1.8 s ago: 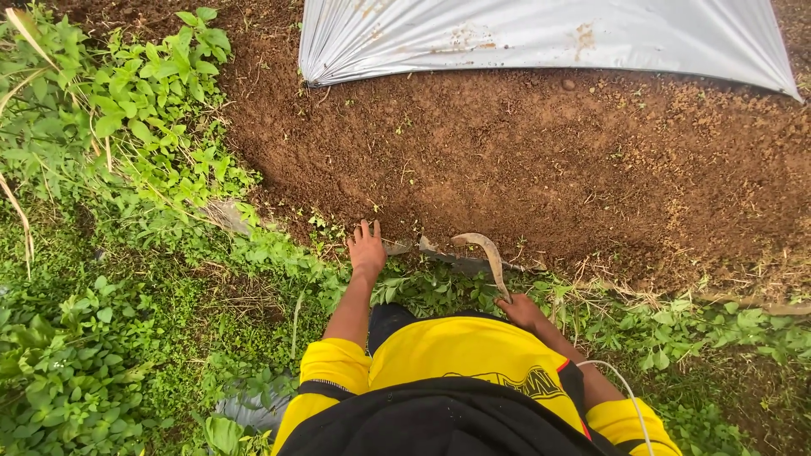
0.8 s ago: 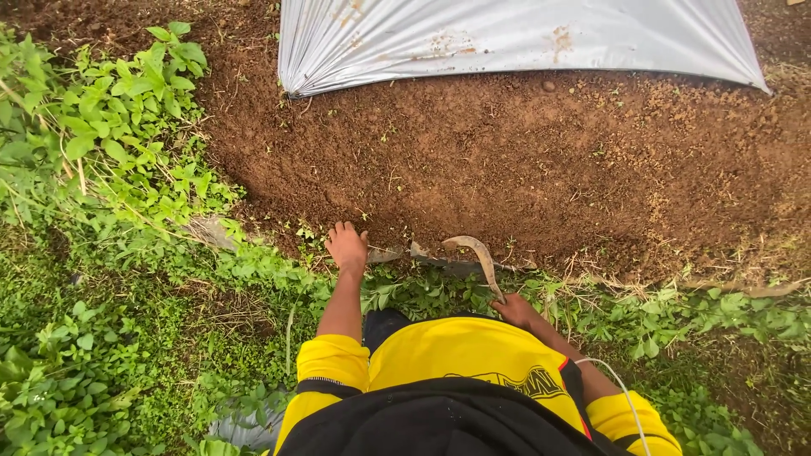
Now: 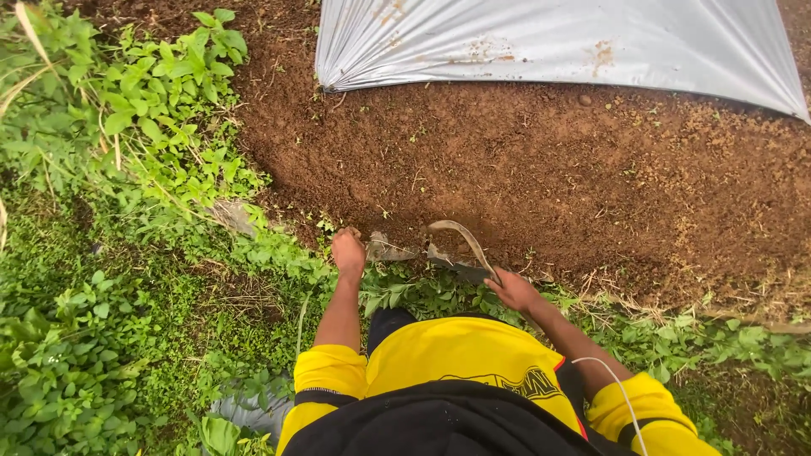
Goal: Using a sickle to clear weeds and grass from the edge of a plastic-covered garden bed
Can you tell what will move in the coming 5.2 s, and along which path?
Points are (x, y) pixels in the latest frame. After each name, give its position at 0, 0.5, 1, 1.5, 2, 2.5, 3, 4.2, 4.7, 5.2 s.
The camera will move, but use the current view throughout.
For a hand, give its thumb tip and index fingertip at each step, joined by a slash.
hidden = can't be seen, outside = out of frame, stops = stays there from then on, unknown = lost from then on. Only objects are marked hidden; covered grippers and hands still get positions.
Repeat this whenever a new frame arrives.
curved sickle with wooden handle: (478, 252) (453, 232) (437, 217) (406, 233) (390, 206) (391, 206) (397, 226) (362, 188) (359, 188) (347, 188)
left hand: (357, 238)/(356, 242) (370, 253)/(369, 246) (386, 259)/(373, 230) (373, 254)/(361, 242) (342, 239)/(324, 222) (351, 236)/(345, 237) (351, 246)/(345, 241) (295, 225)/(292, 205) (280, 221)/(264, 197) (292, 220)/(280, 215)
right hand: (484, 281)/(491, 273) (468, 247)/(471, 237) (453, 237)/(456, 225) (421, 245)/(423, 234) (406, 223)/(413, 212) (408, 227)/(414, 217) (415, 236)/(418, 229) (377, 211)/(387, 208) (372, 210)/(384, 206) (362, 204)/(370, 192)

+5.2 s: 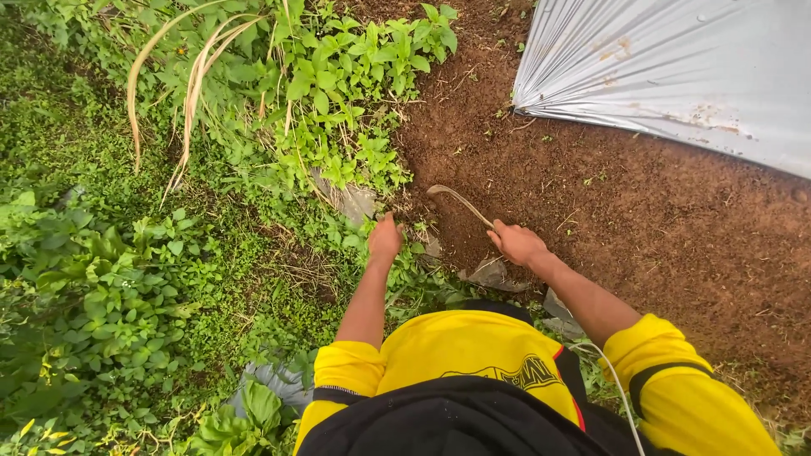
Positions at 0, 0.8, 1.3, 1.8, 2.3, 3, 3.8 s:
curved sickle with wooden handle: (475, 212) (467, 183) (464, 179) (464, 176) (464, 185) (473, 205) (460, 187)
left hand: (404, 226)/(391, 216) (401, 238)/(397, 233) (397, 233)/(391, 225) (401, 235)/(396, 232) (404, 239)/(399, 235) (396, 242)/(394, 229) (397, 238)/(394, 231)
right hand: (490, 233)/(495, 222) (468, 210)/(478, 199) (464, 210)/(474, 197) (458, 209)/(471, 196) (465, 213)/(475, 203) (486, 231)/(491, 218) (465, 213)/(472, 200)

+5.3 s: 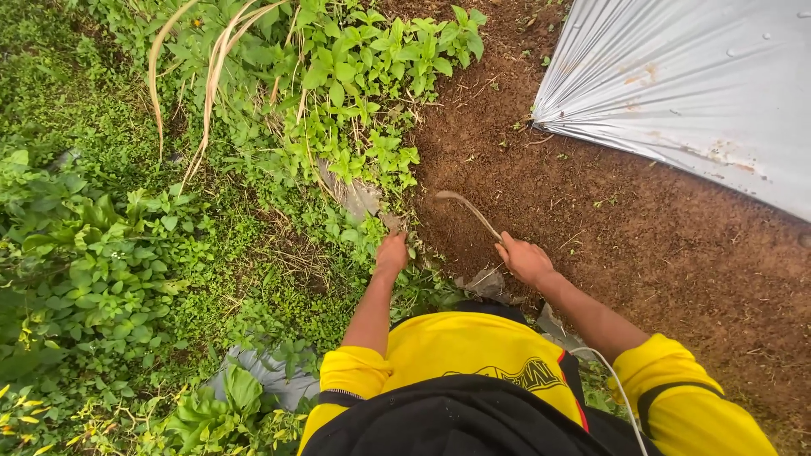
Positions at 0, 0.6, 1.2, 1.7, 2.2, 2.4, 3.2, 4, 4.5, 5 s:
curved sickle with wooden handle: (483, 220) (485, 224) (475, 221) (459, 210) (456, 207) (451, 209) (453, 217) (457, 210) (459, 218) (477, 242)
left hand: (409, 245)/(407, 233) (404, 245)/(402, 233) (404, 240)/(396, 229) (403, 242)/(396, 235) (404, 244)/(397, 239) (404, 243)/(396, 237) (404, 247)/(397, 242) (402, 263)/(396, 253) (387, 276)/(373, 262) (406, 250)/(395, 233)
right hand: (497, 248)/(500, 234) (499, 255)/(503, 241) (489, 247)/(493, 247) (475, 234)/(478, 221) (476, 232)/(477, 219) (467, 232)/(469, 220) (469, 241)/(473, 229) (471, 236)/(476, 229) (475, 246)/(482, 240) (494, 272)/(498, 261)

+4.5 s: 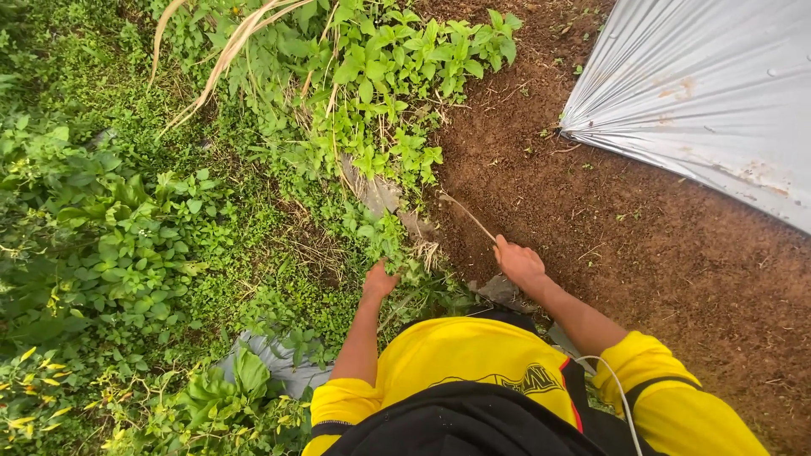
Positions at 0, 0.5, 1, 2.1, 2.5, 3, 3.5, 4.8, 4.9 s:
curved sickle with wooden handle: (478, 223) (494, 248) (508, 258) (495, 244) (495, 201) (556, 127) (539, 104) (485, 119) (486, 122)
left hand: (401, 275)/(389, 260) (422, 250)/(412, 233) (441, 227)/(426, 215) (399, 269)/(398, 279) (392, 274)/(383, 276) (377, 316)/(379, 327) (388, 311)/(392, 319) (469, 179)/(470, 175) (465, 183)/(465, 176)
right hand: (492, 252)/(499, 247) (509, 279)/(513, 268) (518, 288)/(523, 278) (500, 268)/(508, 257) (499, 228)/(506, 213) (524, 158)/(528, 159) (508, 126)/(515, 125) (474, 132)/(484, 136) (509, 178)/(507, 184)

